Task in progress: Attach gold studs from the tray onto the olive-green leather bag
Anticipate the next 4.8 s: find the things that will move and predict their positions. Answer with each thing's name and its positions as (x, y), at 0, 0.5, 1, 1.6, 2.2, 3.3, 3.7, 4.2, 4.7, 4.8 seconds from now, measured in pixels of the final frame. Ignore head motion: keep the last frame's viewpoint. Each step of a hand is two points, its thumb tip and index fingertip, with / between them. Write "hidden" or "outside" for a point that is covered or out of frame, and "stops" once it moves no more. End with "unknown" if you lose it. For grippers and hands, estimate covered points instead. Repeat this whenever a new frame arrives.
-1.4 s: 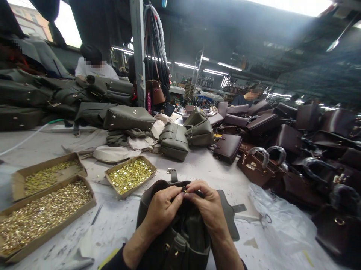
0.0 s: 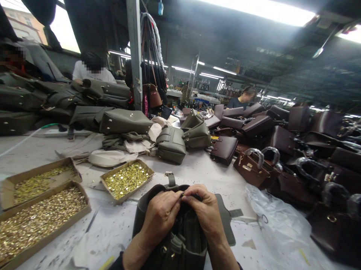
olive-green leather bag: (180, 231) (178, 234) (179, 235) (177, 239) (186, 244) (187, 249) (184, 245) (185, 244) stops
left hand: (179, 201)/(185, 197) (178, 202)/(184, 197) (165, 202)/(175, 198) (164, 194)/(174, 176) (180, 194)/(189, 190) (175, 187)/(172, 187) (175, 188)/(172, 189) (179, 189)/(170, 189) (181, 188)/(173, 187) (181, 188)/(174, 188)
right hand: (184, 196)/(185, 198) (182, 198)/(183, 197) (185, 202)/(175, 204) (184, 201)/(179, 204) (191, 198)/(188, 201) (174, 202)/(173, 204) (174, 198)/(172, 199) (172, 198)/(172, 198) (174, 196)/(175, 197) (174, 196)/(175, 197)

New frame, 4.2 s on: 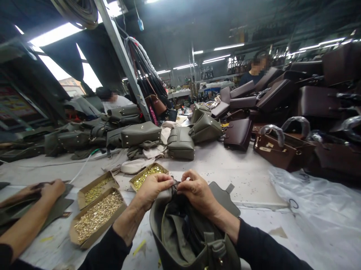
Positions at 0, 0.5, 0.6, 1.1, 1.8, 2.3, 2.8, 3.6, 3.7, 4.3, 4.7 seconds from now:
left hand: (177, 183)/(174, 183) (180, 181)/(176, 182) (180, 181)/(177, 182) (180, 182)/(176, 182) (179, 182)/(177, 183) (179, 183)/(176, 185) (179, 183)/(177, 184) (179, 190)/(180, 181) (177, 195)/(181, 177) (178, 191)/(179, 180) (178, 191)/(177, 180)
right hand: (178, 191)/(176, 191) (179, 189)/(179, 190) (179, 189)/(179, 190) (178, 191)/(178, 188) (179, 190)/(181, 189) (178, 193)/(184, 179) (177, 194)/(182, 179) (184, 189)/(181, 183) (182, 188)/(181, 183) (176, 189)/(175, 186) (175, 185)/(177, 183)

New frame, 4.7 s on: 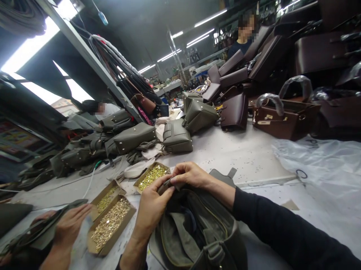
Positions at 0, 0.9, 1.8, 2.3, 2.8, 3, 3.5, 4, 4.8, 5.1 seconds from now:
olive-green leather bag: (197, 227) (196, 225) (192, 214) (192, 220) (192, 227) (190, 227) (189, 227) (182, 231) (169, 223) (183, 201)
left hand: (174, 188)/(173, 176) (173, 187)/(170, 178) (173, 185)/(171, 179) (171, 188)/(165, 183) (170, 196)/(172, 192) (169, 193)/(170, 188) (166, 197)/(166, 189) (166, 207)/(163, 203) (170, 216)/(162, 210) (182, 208)/(180, 200)
right hand: (169, 183)/(173, 180) (170, 181)/(174, 179) (173, 179)/(181, 182) (172, 182)/(177, 182) (169, 185)/(174, 184) (168, 187)/(174, 185) (167, 192)/(162, 185) (164, 206)/(160, 214) (172, 208)/(171, 214) (147, 188)/(147, 188)

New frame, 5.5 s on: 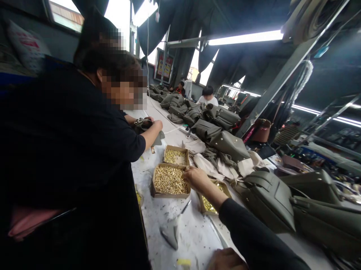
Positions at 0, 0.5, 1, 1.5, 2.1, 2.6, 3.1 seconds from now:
small gold stud: hidden (179, 177) (195, 178) (273, 264) outside outside outside
left hand: (245, 254)/(235, 228) outside outside outside outside outside outside
right hand: (186, 180)/(184, 183) (184, 182)/(180, 184) (197, 179)/(194, 179) (278, 265)/(267, 256) outside outside outside

